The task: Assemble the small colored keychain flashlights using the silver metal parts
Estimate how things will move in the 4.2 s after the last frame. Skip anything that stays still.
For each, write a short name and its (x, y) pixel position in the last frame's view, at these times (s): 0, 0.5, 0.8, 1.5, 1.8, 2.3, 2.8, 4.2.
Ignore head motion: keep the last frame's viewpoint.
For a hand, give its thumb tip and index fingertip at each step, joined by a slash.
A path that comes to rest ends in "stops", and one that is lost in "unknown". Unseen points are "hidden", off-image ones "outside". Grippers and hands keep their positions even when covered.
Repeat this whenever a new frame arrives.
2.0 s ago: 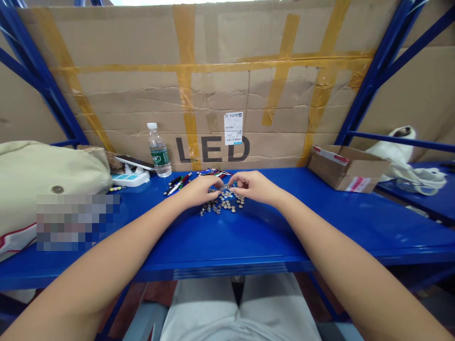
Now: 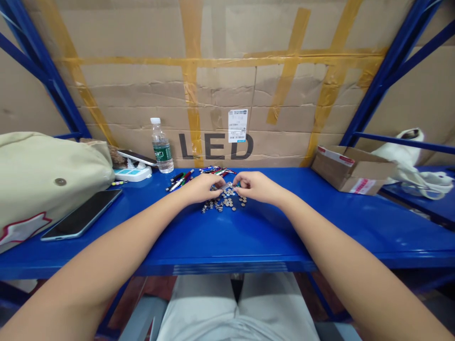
silver flashlight body: (226, 187) (227, 185) (226, 186) (216, 175) (231, 182) (236, 179) (234, 181) (219, 173)
left hand: (221, 191)/(225, 189) (222, 190)/(226, 189) (221, 191)/(225, 189) (214, 183)/(215, 181) (216, 188)/(214, 186) (108, 209)/(83, 197) (114, 201)/(107, 191) (220, 176)/(222, 175)
right hand: (237, 190)/(234, 188) (233, 185)/(232, 180) (235, 188)/(229, 183) (231, 187)/(228, 172) (229, 182)/(231, 184) (235, 180)/(237, 182) (234, 182)/(236, 185) (250, 183)/(247, 183)

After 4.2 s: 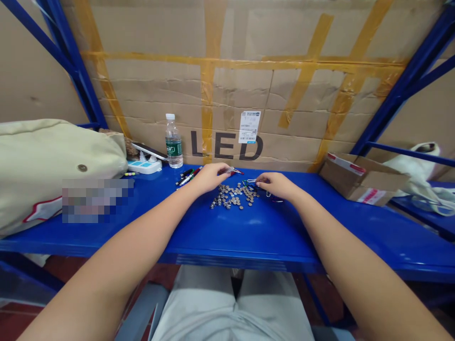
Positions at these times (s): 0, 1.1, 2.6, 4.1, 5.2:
silver flashlight body: (229, 170) (211, 157) (234, 174) (235, 174) (230, 176)
left hand: (230, 174)/(231, 173) (212, 161)/(213, 161) (236, 177)/(237, 180) (235, 177)/(238, 176) (234, 178)/(231, 182)
right hand: (258, 183)/(255, 183) (225, 182)/(219, 184) (242, 173)/(243, 179) (240, 170)/(240, 179) (270, 190)/(272, 192)

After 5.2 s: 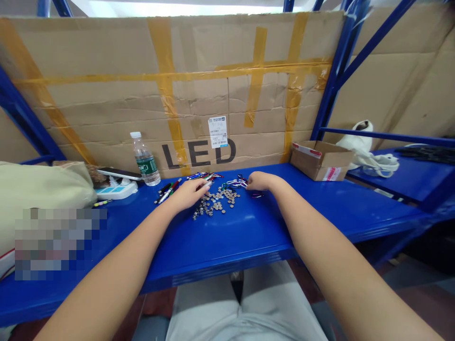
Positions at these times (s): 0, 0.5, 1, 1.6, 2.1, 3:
silver flashlight body: (207, 185) (210, 183) (208, 178) (206, 177) stops
silver keychain clip: (243, 183) (220, 188) (214, 179) (212, 180) (213, 173) (212, 173)
right hand: (248, 189)/(251, 190) (221, 193)/(227, 195) (215, 183)/(218, 183) (212, 187)/(216, 185) (215, 169)/(222, 183) (215, 169)/(221, 184)

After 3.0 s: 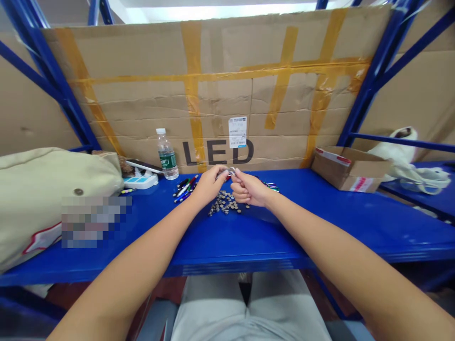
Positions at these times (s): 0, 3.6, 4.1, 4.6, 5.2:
right hand: (235, 167)/(240, 183) (247, 178)/(250, 182) (247, 179)/(250, 182) unknown

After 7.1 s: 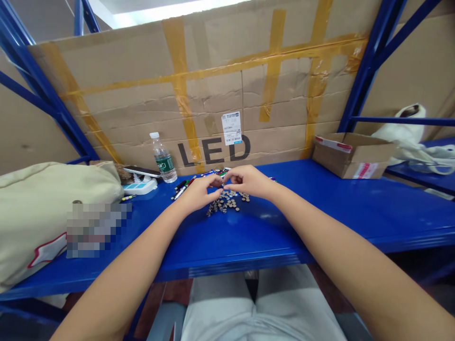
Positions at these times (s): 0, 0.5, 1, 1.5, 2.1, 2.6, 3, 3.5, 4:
blue flashlight body: (220, 186) (219, 183) (212, 177) (212, 181) (219, 184) (221, 186) (221, 185) (216, 180) (218, 180)
left hand: (221, 191)/(224, 185) (217, 188)/(221, 183) (213, 179)/(213, 174) (213, 185)/(212, 180) (216, 189)/(220, 185) (219, 189)/(223, 186) (219, 189)/(222, 184) (216, 186)/(217, 176) (217, 188)/(219, 176)
right hand: (226, 187)/(225, 184) (228, 186)/(224, 184) (228, 182)/(223, 177) (236, 194)/(233, 195) (223, 184)/(222, 186) (224, 184)/(228, 186) (232, 182)/(228, 183) (235, 191)/(231, 191) (226, 180)/(224, 178)

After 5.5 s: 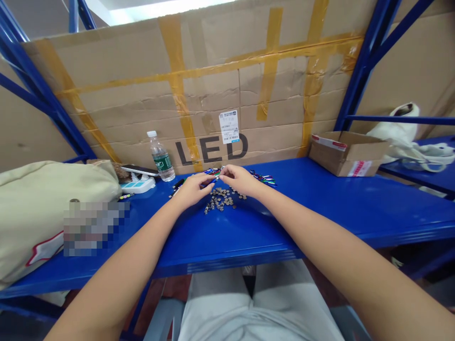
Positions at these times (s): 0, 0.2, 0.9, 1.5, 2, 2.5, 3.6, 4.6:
left hand: (213, 185)/(218, 180) (215, 183)/(220, 178) (217, 185)/(220, 180) (216, 178)/(214, 191) (215, 179)/(217, 179) (217, 180)/(216, 186) (213, 177)/(214, 179) (217, 185)/(218, 182)
right hand: (220, 177)/(220, 178) (220, 177)/(220, 180) (221, 181)/(223, 185) (220, 176)/(224, 184) (220, 174)/(223, 183) (220, 174)/(226, 185) (253, 173)/(255, 177) (265, 187)/(268, 187)

